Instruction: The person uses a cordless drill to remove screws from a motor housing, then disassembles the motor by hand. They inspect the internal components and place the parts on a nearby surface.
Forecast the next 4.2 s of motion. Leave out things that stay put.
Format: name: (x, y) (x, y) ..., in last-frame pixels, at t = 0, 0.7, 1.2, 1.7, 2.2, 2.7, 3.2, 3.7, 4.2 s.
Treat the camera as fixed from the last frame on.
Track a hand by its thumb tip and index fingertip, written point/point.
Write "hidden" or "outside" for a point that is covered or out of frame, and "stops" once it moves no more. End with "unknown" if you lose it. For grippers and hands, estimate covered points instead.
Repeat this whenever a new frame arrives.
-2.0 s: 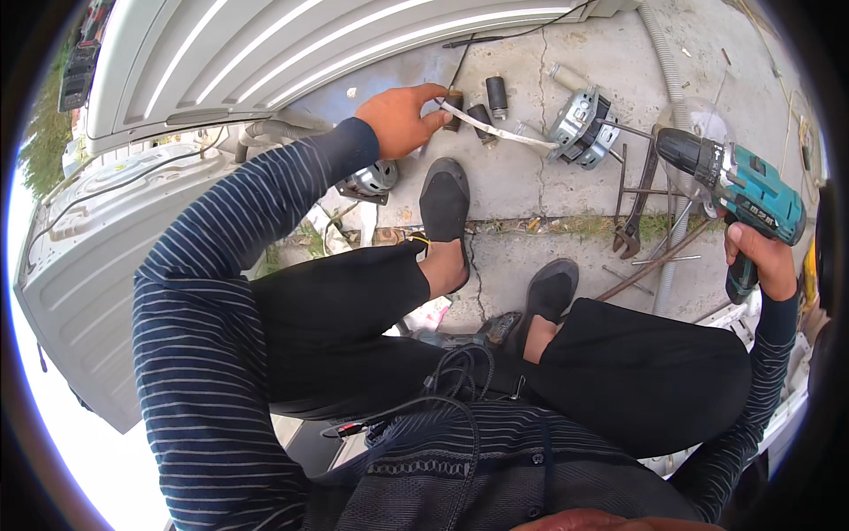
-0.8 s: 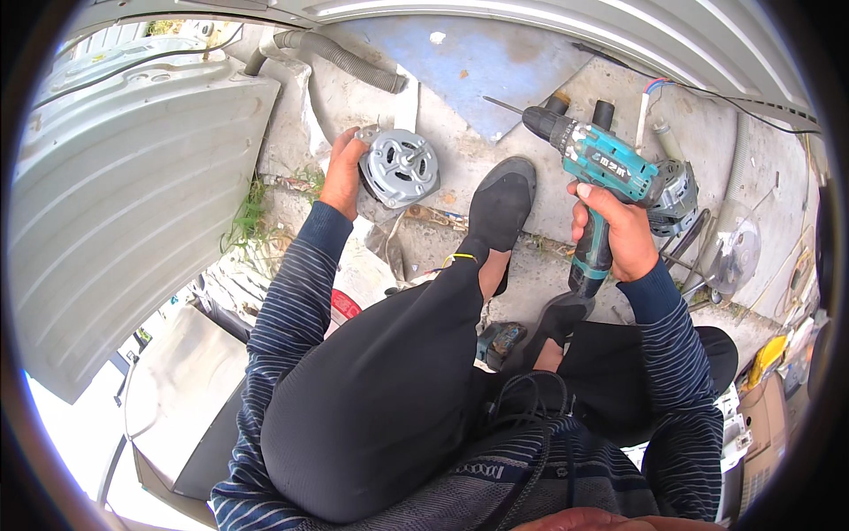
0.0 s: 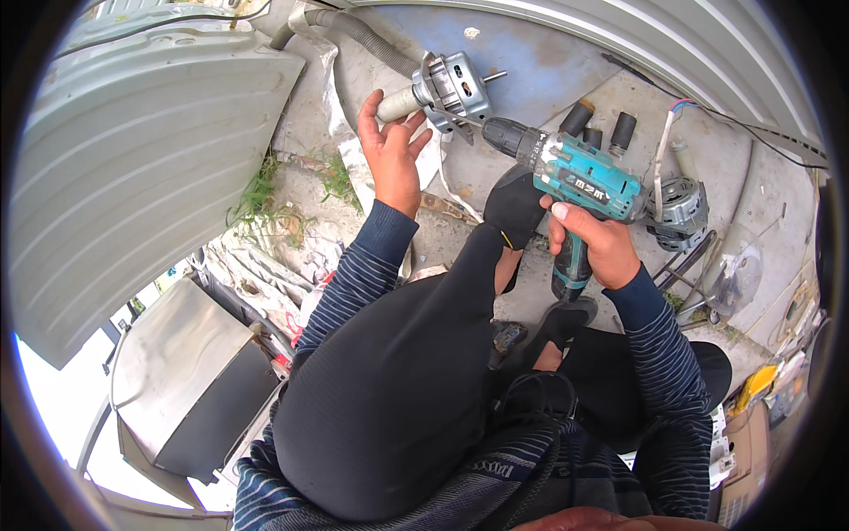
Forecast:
teal cordless drill: (581, 182) (544, 164) (546, 156) (557, 141) (560, 112) (554, 110) (556, 116) (559, 126) (560, 130)
round silver motor: (454, 92) (437, 98) (437, 98) (439, 102) stops
beige cylindrical motor leg: (399, 104) (376, 108) (378, 106) (379, 108) (381, 106) (376, 109) stops
left hand: (409, 119)/(377, 98) (378, 97)/(369, 89) (380, 97)/(373, 88) stops
right hand: (559, 206)/(542, 201) (523, 190)/(511, 193) (526, 183)/(512, 188) (537, 176)/(529, 181) (542, 148)/(542, 160) (538, 147)/(542, 159) (537, 154)/(540, 164) (538, 164)/(538, 168) (539, 163)/(534, 169)

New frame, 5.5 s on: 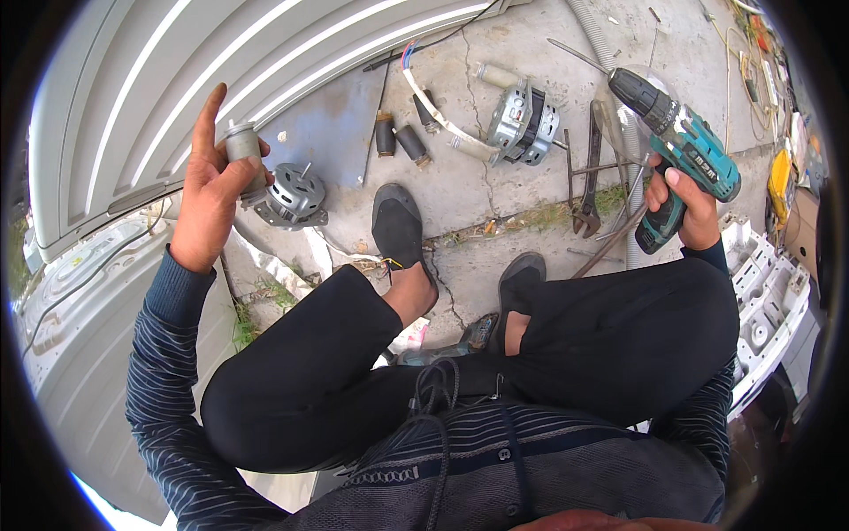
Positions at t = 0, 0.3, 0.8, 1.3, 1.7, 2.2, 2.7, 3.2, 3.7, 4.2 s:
teal cordless drill: (687, 149) (690, 217) (700, 213) (692, 211) (689, 209) (692, 202) (690, 197) (693, 190) (698, 187) (702, 180)
silver motor with beige legs and white cable: (524, 125) (524, 125) (524, 125) (524, 125) (524, 125) (524, 125) (524, 125) (534, 111) (539, 112) (542, 111)
beige cylindrical motor leg: (244, 154) (483, 90) (498, 87) (495, 92) (494, 95) (498, 94) (505, 93) stops
left hand: (255, 159)/(233, 89) (505, 74)/(474, 53) (501, 67)/(485, 71) (503, 72)/(478, 72) (500, 75)/(477, 75) (507, 83)/(487, 79) (518, 85)/(484, 69) (521, 85)/(480, 76) (521, 91)/(484, 75) (521, 92)/(483, 75)
right hand: (674, 168)/(656, 153) (640, 233)/(630, 215) (641, 230)/(626, 216) (637, 226)/(618, 217) (633, 226)/(617, 213) (636, 219)/(617, 211) (635, 218)/(617, 207) (638, 212)/(623, 188) (642, 213)/(629, 208) (646, 205)/(635, 204)

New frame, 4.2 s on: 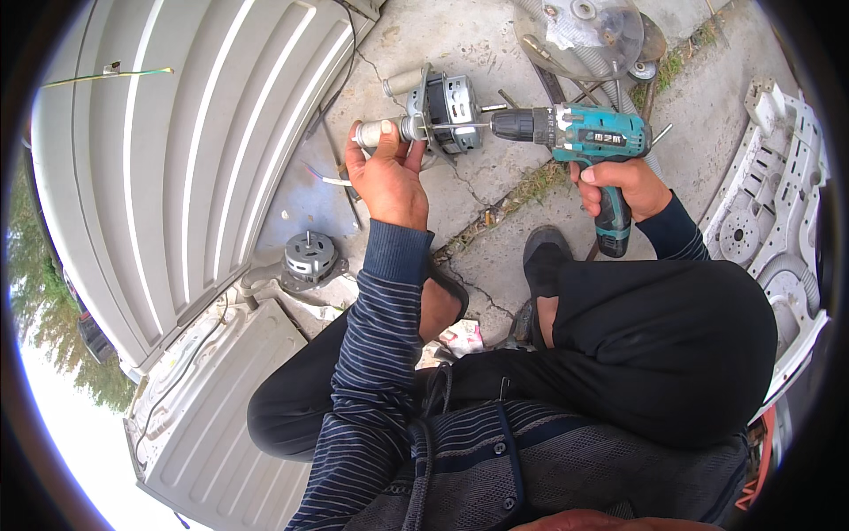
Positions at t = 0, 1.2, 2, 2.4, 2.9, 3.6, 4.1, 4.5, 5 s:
teal cordless drill: (594, 135) (593, 133) (592, 129) (624, 161) (595, 209) (571, 218) stops
silver motor with beige legs and white cable: (446, 113) (447, 111) (448, 111) (451, 114) (450, 119) (442, 143) stops
beige cylindrical motor leg: (386, 133) (385, 132) (384, 129) (390, 133) (392, 139) (395, 149) (384, 167) stops
left hand: (387, 126)/(359, 124) (394, 124)/(364, 120) (402, 121)/(370, 115) (401, 129)/(370, 122) (444, 141)/(399, 108) (385, 217)/(366, 162) (380, 428)/(359, 381) (389, 418)/(373, 378) (404, 421)/(387, 396)
right hand: (587, 173)/(576, 174) (584, 170)/(574, 173) (587, 167)/(577, 167) (607, 195)/(595, 180) (622, 224)/(618, 187) unknown

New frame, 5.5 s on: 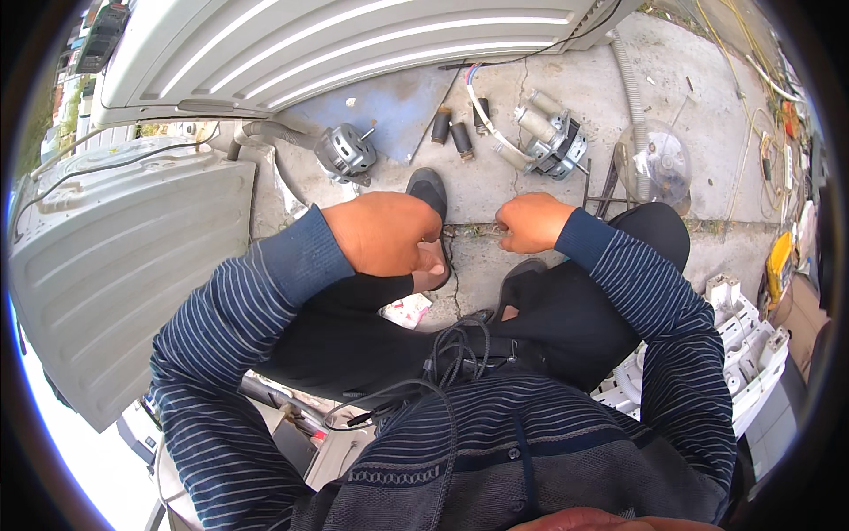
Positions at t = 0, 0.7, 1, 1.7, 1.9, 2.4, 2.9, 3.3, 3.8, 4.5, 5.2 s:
teal cordless drill: (580, 252) (573, 259) (572, 259) (524, 259) (494, 169) (405, 134) (412, 138) (408, 129) (401, 114) (403, 105) (397, 98)
black cylindrical motor leg: (462, 139) (462, 139) (464, 126) (409, 150) (296, 176) (317, 174) (318, 173) stops
left hand: (428, 264)/(422, 240) (467, 144)/(453, 115) (459, 142)/(454, 119) (373, 157)/(362, 127) (275, 173)/(275, 172) (292, 172)/(296, 174) (293, 168)/(298, 172) (306, 158)/(303, 165) stops
right hand: (508, 244)/(518, 232) (585, 289)/(601, 266) (578, 285)/(592, 254) (527, 279)/(513, 245) (465, 197)/(461, 191) (376, 163)/(382, 163) (382, 167)/(385, 166) (379, 156)/(385, 161) (375, 141)/(380, 150) (382, 130)/(385, 133) (382, 128)/(385, 133)

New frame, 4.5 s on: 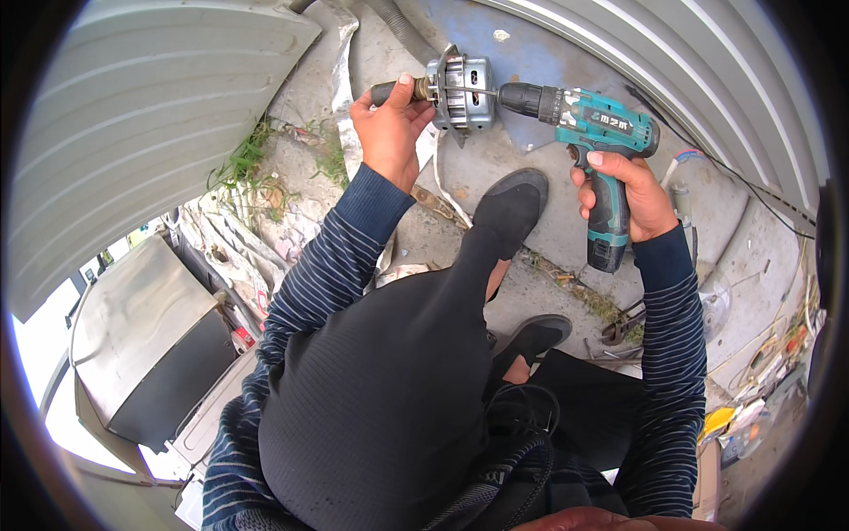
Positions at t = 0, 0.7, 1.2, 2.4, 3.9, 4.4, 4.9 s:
teal cordless drill: (601, 122) (606, 113) (603, 112) (605, 107) (620, 117) (613, 116) (607, 165)
round silver motor: (463, 92) (463, 93) (461, 92) (465, 91) (466, 90) (465, 85) (483, 87)
black cylindrical motor leg: (398, 92) (400, 92) (402, 90) (423, 87) (428, 88) (424, 84) (453, 79)
left hand: (407, 75)/(399, 85) (411, 77)/(388, 86) (411, 80)/(389, 85) (435, 101)/(438, 72) (441, 106)/(441, 72) (436, 98)/(438, 71) (451, 92)/(457, 65)
right hand: (592, 153)/(573, 146) (596, 154)/(585, 154) (592, 152)/(581, 153) (593, 146)/(580, 146) (591, 148)/(575, 150) (584, 154)/(568, 152) (590, 196)/(575, 186)

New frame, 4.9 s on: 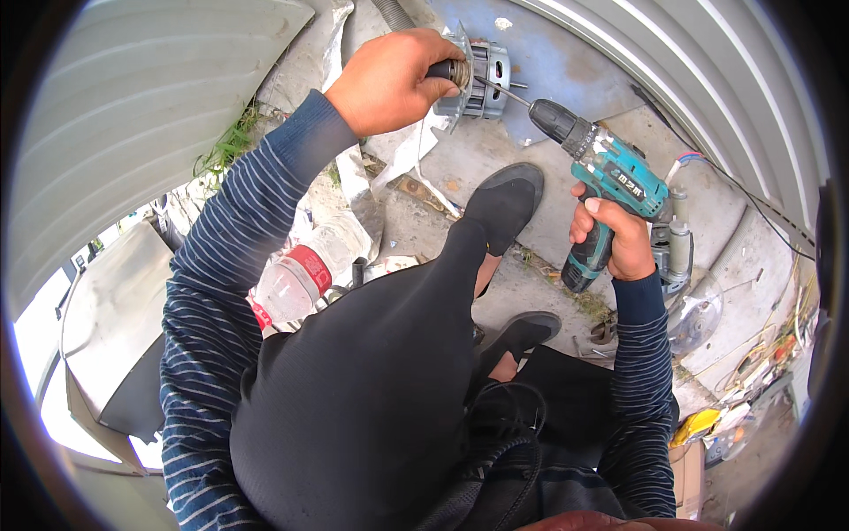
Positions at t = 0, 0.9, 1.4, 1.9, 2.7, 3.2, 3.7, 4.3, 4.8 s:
teal cordless drill: (614, 174) (681, 293) (678, 304) (585, 237) (595, 227) stops
round silver motor: (480, 80) (496, 162) (484, 188) (484, 188) (452, 89) (452, 80) (428, 84) (436, 66) (436, 66)
black cylindrical motor leg: (448, 72) hidden hidden (440, 163) (471, 148) (441, 136) (433, 146) (425, 138) (430, 137)
black cylindrical motor leg: hidden (612, 154) (565, 173) (506, 198) (417, 103) (411, 85) (375, 120) (381, 97) (390, 89)
left hand: (446, 86)/(453, 57) (479, 140)/(500, 134) (606, 154)/(616, 126) (511, 222)/(507, 162) (436, 85)/(417, 94) (443, 80)/(418, 79) (354, 97)/(349, 78) (348, 91)/(366, 90) (353, 86)/(372, 82)
right hand: (591, 200)/(575, 188) (652, 300)/(645, 282) (646, 311)/(643, 293) (590, 263)/(609, 227) (543, 188)/(547, 180) (521, 157)/(530, 158) (436, 79)/(436, 74) (431, 77)/(432, 75) (427, 76)/(423, 72)

